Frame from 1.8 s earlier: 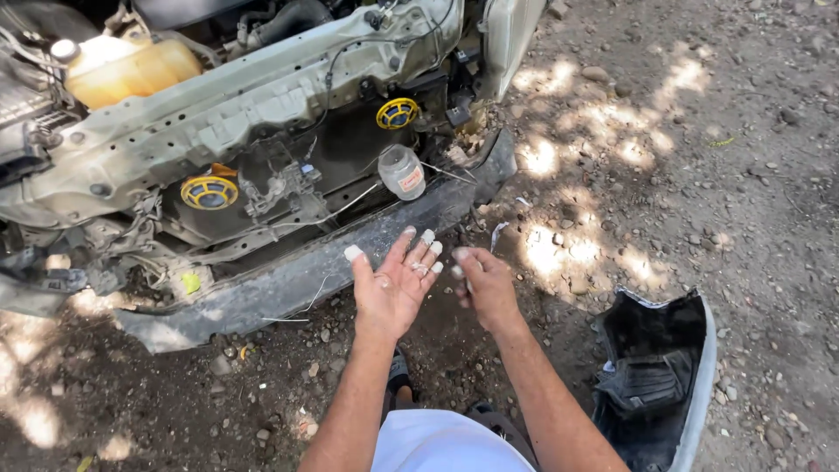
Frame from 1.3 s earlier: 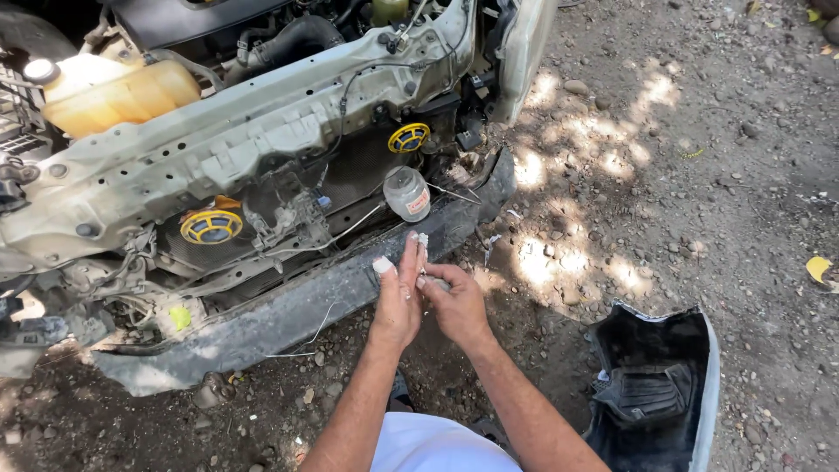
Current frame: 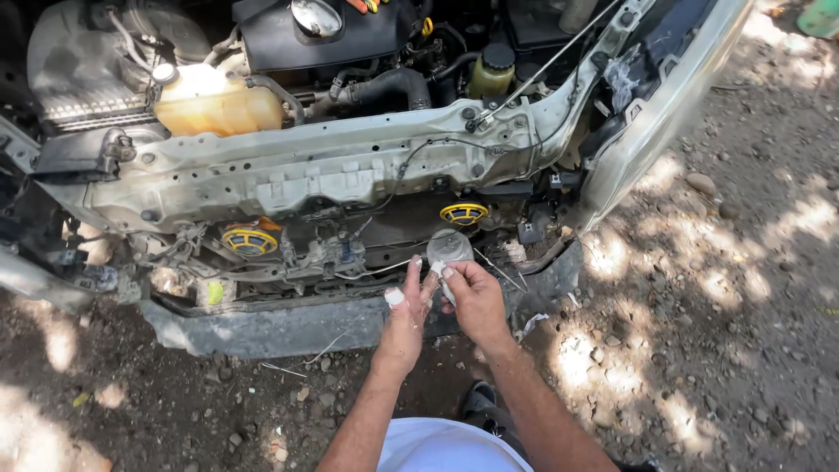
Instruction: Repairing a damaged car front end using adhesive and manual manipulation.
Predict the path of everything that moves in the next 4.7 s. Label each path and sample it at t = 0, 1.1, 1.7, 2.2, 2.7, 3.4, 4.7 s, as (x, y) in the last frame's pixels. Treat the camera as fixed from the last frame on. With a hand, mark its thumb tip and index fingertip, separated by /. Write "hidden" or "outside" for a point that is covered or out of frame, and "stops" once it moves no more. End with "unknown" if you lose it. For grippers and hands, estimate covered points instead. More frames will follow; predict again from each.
lump of grey-white adhesive putty: (446, 285) (462, 277) (431, 276) (387, 287) (432, 279) (437, 278) (440, 294)
left hand: (385, 290)/(417, 258) (424, 282)/(443, 267) (399, 281)/(406, 261) (375, 286)/(391, 274) (437, 289)/(416, 245) (405, 275)/(405, 260) (430, 276)/(409, 262)
right hand: (449, 270)/(443, 270) (467, 279)/(464, 284) (444, 261)/(438, 257) (394, 301)/(389, 282) (443, 255)/(427, 261) (434, 262)/(427, 265) (438, 264)/(426, 280)

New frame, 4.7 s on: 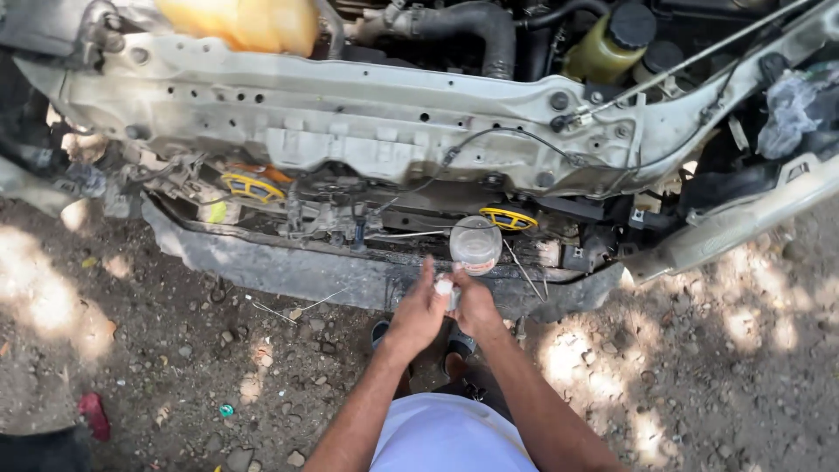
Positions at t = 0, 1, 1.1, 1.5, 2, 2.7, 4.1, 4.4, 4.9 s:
clear plastic jar: (475, 245) (476, 267) (476, 267) (466, 261) (478, 268) (614, 330) (451, 279) (448, 272) (433, 257)
lump of grey-white adhesive putty: (451, 294) (483, 277) (484, 277) (504, 323) (485, 327) hidden hidden hidden (598, 430)
left hand: (445, 288)/(425, 259) (471, 287)/(454, 258) (472, 289)/(455, 261) (456, 279)/(461, 286) (472, 298)/(469, 290) (584, 363)/(580, 334) (437, 289)/(442, 301) (435, 278)/(434, 293) (423, 254)/(424, 278)
right hand: (456, 262)/(439, 273) (483, 285)/(476, 275) (478, 285)/(474, 276) (500, 300)/(500, 301) (502, 304)/(488, 314) (597, 357)/(590, 345) (618, 400)/(628, 381) (561, 458)/(572, 377) (574, 427)/(595, 412)

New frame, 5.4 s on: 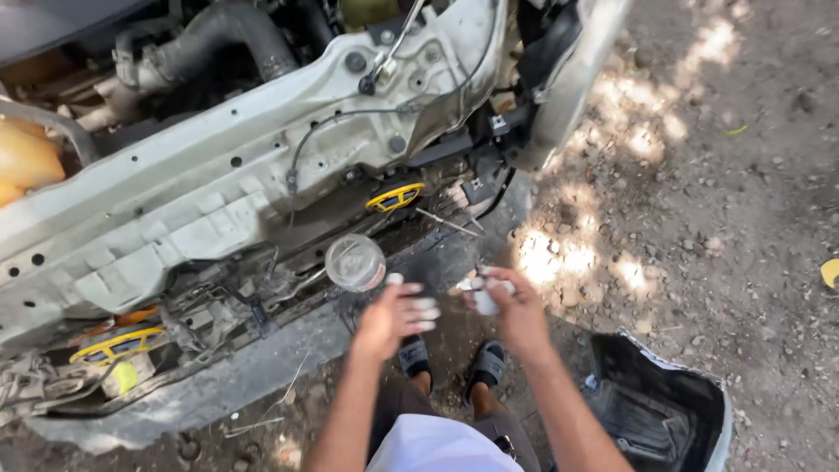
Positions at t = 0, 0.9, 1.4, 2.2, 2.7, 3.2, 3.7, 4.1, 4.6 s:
lump of grey-white adhesive putty: (485, 298) (553, 316) (556, 321) (528, 312) (534, 295) (532, 312) (525, 313) (565, 291) (543, 302)
left hand: (394, 283)/(419, 289) (438, 271)/(519, 255) (400, 278)/(488, 231) (469, 295)/(502, 232) (457, 277)/(503, 233) (432, 269)/(486, 229) (453, 272)/(486, 236) (427, 272)/(513, 251) (542, 327)/(526, 267)
right hand: (492, 284)/(484, 276) (558, 273)/(550, 286) (559, 278)/(556, 286) (514, 289)/(513, 301) (522, 295)/(521, 278) (518, 306)/(521, 296) (510, 314)/(507, 303) (567, 294)/(569, 265) (554, 276)/(539, 268)

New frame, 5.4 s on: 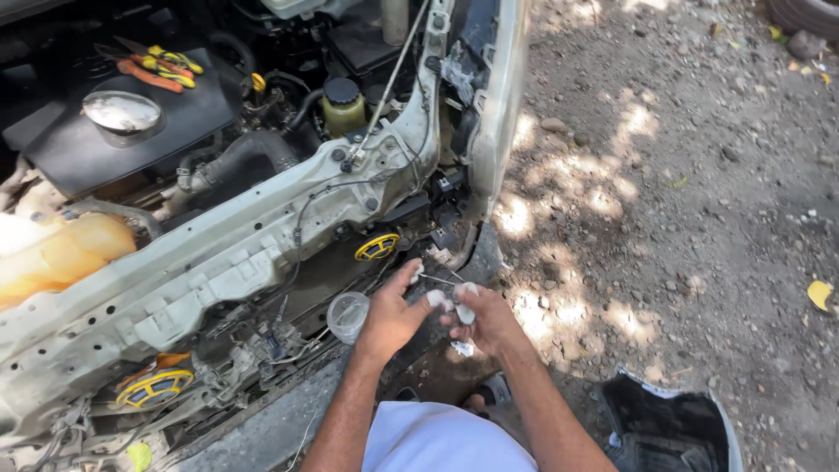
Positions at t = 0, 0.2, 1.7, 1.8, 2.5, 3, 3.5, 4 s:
lump of grey-white adhesive putty: (465, 312) (471, 306) hidden hidden (519, 307) (500, 288) (459, 283) (466, 287)
left hand: (437, 296)/(417, 260) (417, 273)/(406, 246) (477, 287)/(463, 275) (498, 292)/(486, 279) (437, 312)/(432, 295) (396, 306)/(396, 292) (426, 298)/(423, 280) (423, 296)/(422, 281)

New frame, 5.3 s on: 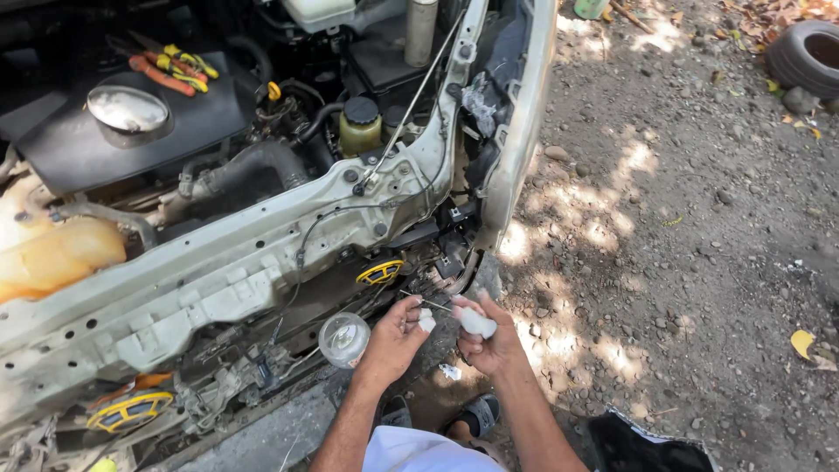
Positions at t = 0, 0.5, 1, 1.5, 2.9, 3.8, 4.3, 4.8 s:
lump of grey-white adhesive putty: (476, 321) (486, 333) (490, 331) (468, 313) (483, 321) (479, 317) (472, 317) (452, 312)
left hand: (428, 326)/(421, 300) (431, 327)/(431, 308) (429, 324)/(428, 309) (430, 325)/(429, 309) (424, 320)/(423, 305) (445, 337)/(446, 321) (414, 302)/(453, 298) (423, 277)/(451, 264)
right hand: (480, 296)/(458, 302) (486, 296)/(480, 310) (509, 293)/(480, 305) (485, 294)/(470, 297) (484, 290)/(479, 305) (499, 297)/(486, 298) (463, 315)/(468, 295) (452, 317)/(464, 273)

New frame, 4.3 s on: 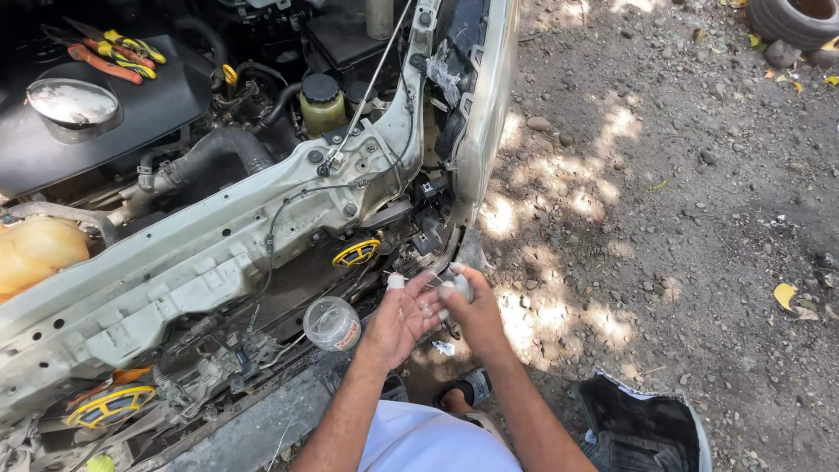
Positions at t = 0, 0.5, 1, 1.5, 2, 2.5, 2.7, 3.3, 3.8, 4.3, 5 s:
lump of grey-white adhesive putty: (456, 290) (435, 286) (448, 280) (459, 273) (452, 271) (420, 283) (455, 267) (424, 278) (460, 286) (476, 277) (481, 289)
left hand: (394, 279)/(435, 272) (404, 253)/(434, 239) (420, 251)/(443, 232) (428, 271)/(445, 231) (404, 254)/(436, 206) (380, 229)/(410, 192) (419, 269)/(431, 215) (388, 212)/(421, 180) (429, 249)/(460, 204) (420, 273)/(454, 218) (446, 266)/(462, 213)
right hand: (447, 289)/(451, 268) (431, 291)/(443, 246) (464, 264)/(458, 219) (480, 235)/(474, 196) (474, 245)/(472, 203) (440, 272)/(451, 215) (453, 254)/(459, 200) (443, 300)/(447, 199) (477, 272)/(479, 191) (504, 250)/(504, 181) (514, 263)/(513, 187)

